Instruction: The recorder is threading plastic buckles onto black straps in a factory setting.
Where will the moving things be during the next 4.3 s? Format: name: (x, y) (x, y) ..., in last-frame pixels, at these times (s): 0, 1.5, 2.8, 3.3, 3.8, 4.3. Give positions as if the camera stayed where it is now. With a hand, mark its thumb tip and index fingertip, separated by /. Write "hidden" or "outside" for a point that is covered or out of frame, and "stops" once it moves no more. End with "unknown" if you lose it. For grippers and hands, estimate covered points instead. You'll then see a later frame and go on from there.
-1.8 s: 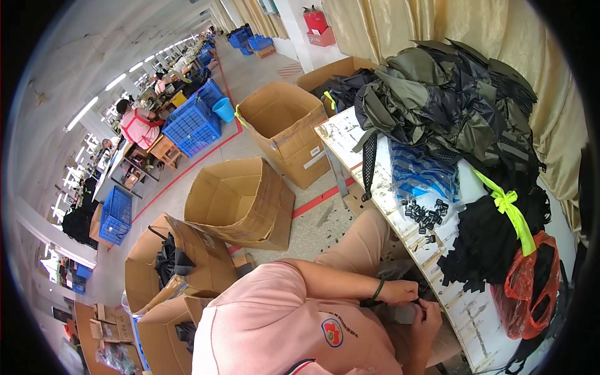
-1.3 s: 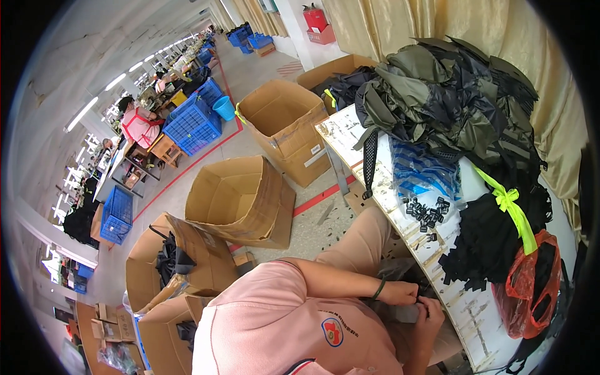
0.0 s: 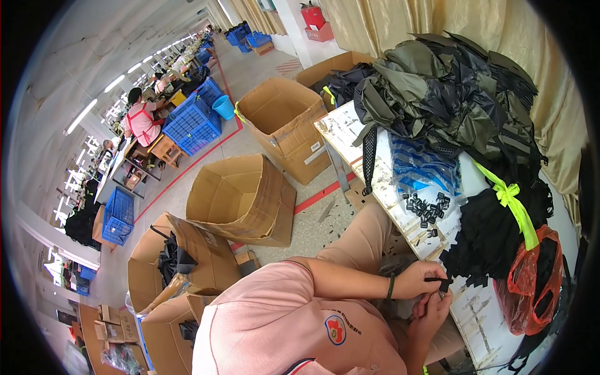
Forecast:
black strap: (437, 280) (430, 292) (435, 294) (427, 299) (429, 290) hidden
black plastic buckle: (444, 286) (434, 293) (433, 291) hidden hidden hidden
left hand: (438, 288)/(443, 285) (425, 302)/(425, 298) (431, 288)/(430, 285) (422, 303)/(417, 304) (412, 297)/(419, 289) (424, 296)/(427, 295)
right hand: (439, 292)/(441, 286) (430, 302)/(434, 302) (438, 306)/(441, 307) (439, 303)/(439, 307) (476, 298)/(478, 300) (482, 278)/(485, 281)

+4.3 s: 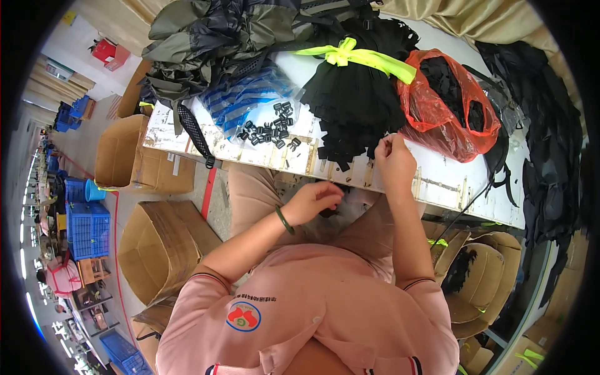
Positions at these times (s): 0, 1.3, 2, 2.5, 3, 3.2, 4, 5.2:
black strap: (377, 146) (361, 174) (339, 175) (332, 195) (329, 198) (331, 201) (340, 206) (322, 204)
black plastic buckle: (294, 143) (294, 143) (296, 143) (329, 176) (328, 182) (329, 184) (339, 186) (323, 185)
left hand: (339, 201)/(343, 197) (346, 205)/(348, 201) (294, 149)/(294, 144) (326, 178)/(326, 175) (325, 183)/(322, 181) (325, 185)/(322, 182) (334, 193)/(332, 192) (315, 191)/(314, 184)
right hand: (383, 142)/(389, 143) (384, 129)/(382, 132) (341, 179)/(342, 179) (336, 183)/(340, 188) (338, 187)/(341, 190) (337, 191)/(339, 193) (347, 190)/(347, 180) (323, 195)/(329, 199)

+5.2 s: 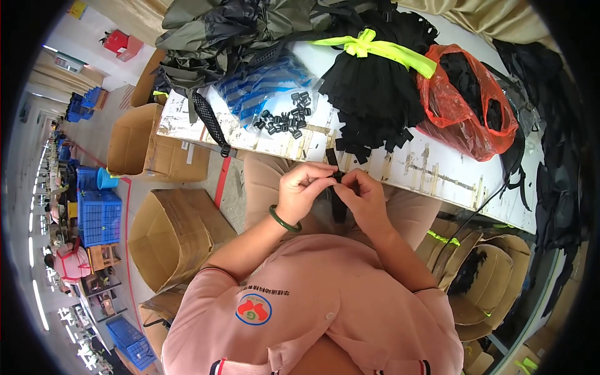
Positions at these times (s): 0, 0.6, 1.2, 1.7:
black strap: (337, 195) (334, 201) (341, 205) (331, 209)
left hand: (331, 182)/(329, 175) (333, 194)/(332, 187) stops

